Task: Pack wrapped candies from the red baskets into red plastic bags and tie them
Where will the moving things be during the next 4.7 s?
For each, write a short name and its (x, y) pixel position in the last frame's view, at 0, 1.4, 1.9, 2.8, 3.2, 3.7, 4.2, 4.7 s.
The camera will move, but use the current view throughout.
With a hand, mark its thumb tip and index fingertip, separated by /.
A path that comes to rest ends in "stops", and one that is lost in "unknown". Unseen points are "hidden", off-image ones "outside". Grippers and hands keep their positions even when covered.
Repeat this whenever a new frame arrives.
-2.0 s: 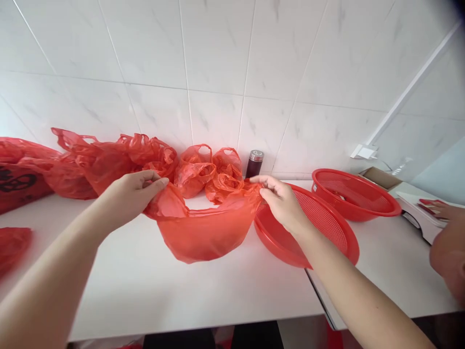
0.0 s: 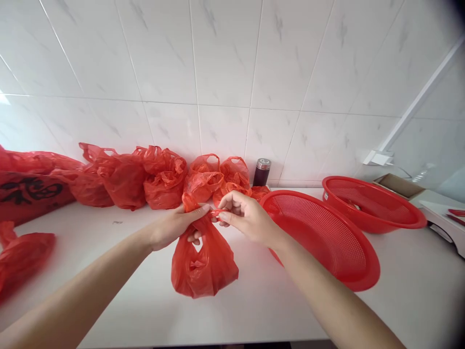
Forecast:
red plastic bag of candies: (203, 260) (210, 256) (212, 257) (211, 251) (209, 254) (210, 254) (211, 252) (209, 250)
left hand: (212, 206)/(210, 229) (196, 226)/(198, 235) unknown
right hand: (220, 219)/(223, 215) (222, 244)/(225, 242) (230, 243)/(225, 244) (232, 242)/(235, 245) (220, 247)/(214, 243) (223, 241)/(223, 237) (227, 239)/(224, 238) (239, 230)/(237, 225)

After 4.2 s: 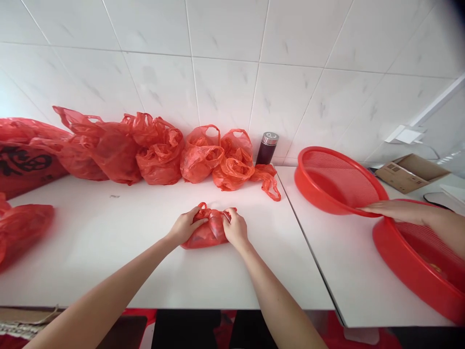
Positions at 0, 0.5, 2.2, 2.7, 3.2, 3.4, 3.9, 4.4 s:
red plastic bag of candies: (208, 229) (206, 227) (46, 229) (67, 213) hidden hidden hidden hidden
red plastic bag: (266, 178) (266, 178) (266, 178) (262, 171) (258, 205) (267, 214) (256, 229) (233, 221)
left hand: (207, 218)/(203, 218) (190, 215)/(188, 204) (41, 212)/(38, 207) unknown
right hand: (225, 217)/(222, 215) (238, 208)/(235, 203) (216, 224)/(215, 225) (254, 196)/(254, 190) (230, 249)/(226, 237) (237, 255)/(231, 246) (261, 244)/(248, 236) (268, 231)/(260, 219)

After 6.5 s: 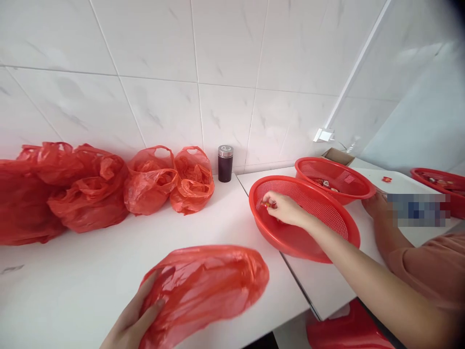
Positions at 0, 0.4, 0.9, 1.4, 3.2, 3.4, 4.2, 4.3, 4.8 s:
small red and gold candy: (267, 205) (205, 267) stops
red and yellow snack packet: (285, 218) (285, 218) (279, 221) (230, 258) (229, 262) stops
handful of red and white candies: (287, 204) (287, 204) (287, 204) (287, 204) hidden (270, 196) (221, 264) (221, 263) (210, 258)
right hand: (268, 213)/(263, 208) (243, 234)/(233, 230) (286, 227)/(278, 215) (241, 269)/(233, 261) unknown

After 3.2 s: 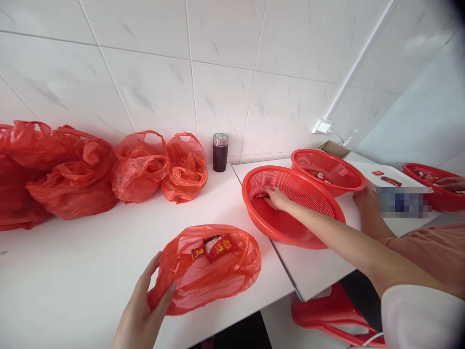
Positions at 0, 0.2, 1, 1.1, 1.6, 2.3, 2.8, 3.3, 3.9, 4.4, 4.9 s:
red plastic bag: (209, 267) (208, 267) (206, 264) (205, 265) (201, 269) (202, 268) (186, 268) (156, 279) (186, 284) (189, 274) (185, 282)
red and yellow snack packet: (219, 247) (219, 247) (219, 247) (219, 247) (219, 247) (219, 247) (219, 247) (216, 250) (213, 254) hidden hidden
handful of red and white candies: hidden (263, 187) (211, 251) (211, 250) (200, 246) (198, 254) (198, 254) (193, 265) (186, 281) (194, 271) (185, 278)
left hand: (173, 276)/(161, 254) (172, 279)/(160, 254) (156, 270)/(154, 252) (155, 271)/(155, 254) (152, 270)/(159, 270) (154, 270)/(160, 267) (119, 279)/(120, 283) (82, 237)/(96, 193) (126, 316)/(142, 268) (155, 312)/(164, 266) (146, 307)/(145, 259)

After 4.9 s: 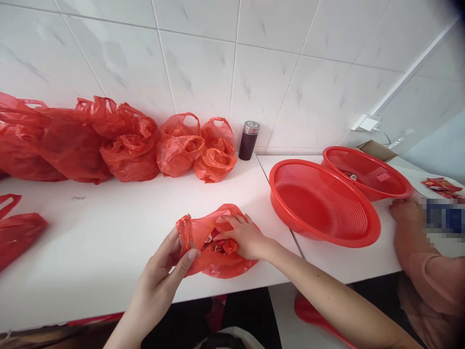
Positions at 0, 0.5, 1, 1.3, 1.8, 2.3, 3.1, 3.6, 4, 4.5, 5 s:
red plastic bag: (217, 243) (215, 235) (226, 241) (217, 263) (216, 233) (222, 224) (220, 221) (215, 221) (218, 219) (218, 218) (216, 224)
handful of red and white candies: (214, 242) (205, 235) hidden hidden hidden hidden hidden hidden hidden hidden hidden
left hand: (195, 249)/(190, 217) (172, 237)/(167, 210) (122, 197)/(127, 199) (204, 213)/(212, 186) (222, 182)/(221, 202) (225, 211)/(228, 215) (192, 212)/(198, 214) (198, 205)/(200, 208) (198, 210)/(201, 210) (191, 216)/(196, 215) (180, 223)/(185, 234)
right hand: (230, 245)/(215, 240) (259, 203)/(246, 202) (301, 198)/(288, 197) (283, 197)/(267, 195) (229, 192)/(222, 182) (232, 186)/(220, 181) (256, 188)/(251, 192) (231, 195)/(227, 196) (240, 199)/(238, 201) (247, 196)/(243, 198) (249, 193)/(244, 194)

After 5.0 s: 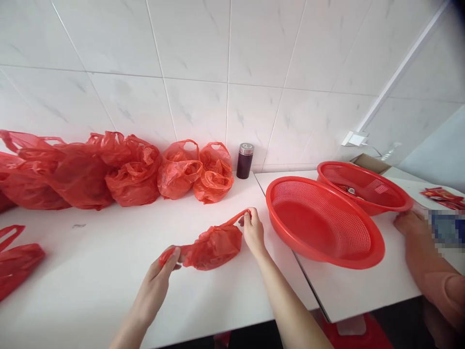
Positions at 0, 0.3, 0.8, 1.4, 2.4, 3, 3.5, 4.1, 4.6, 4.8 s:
red plastic bag: (214, 247) (213, 246) (215, 249) (217, 247) (217, 248) (221, 245) (218, 254) (218, 248) (216, 246) (209, 239)
left hand: (178, 248)/(182, 260) (208, 239)/(198, 233) (204, 243)/(207, 241) (208, 240)/(205, 239) (215, 238)/(209, 232) (213, 236)/(217, 229) (219, 236)/(221, 232) (209, 235)/(212, 227) (216, 232)/(215, 226) (211, 223)/(208, 229)
right hand: (247, 213)/(242, 214) (223, 233)/(232, 211) (230, 232)/(224, 230) (235, 233)/(224, 226) (227, 229)/(226, 230) (230, 222)/(229, 223) (229, 215)/(223, 221) (231, 211)/(228, 220) (226, 210)/(224, 218) (230, 207)/(229, 211)

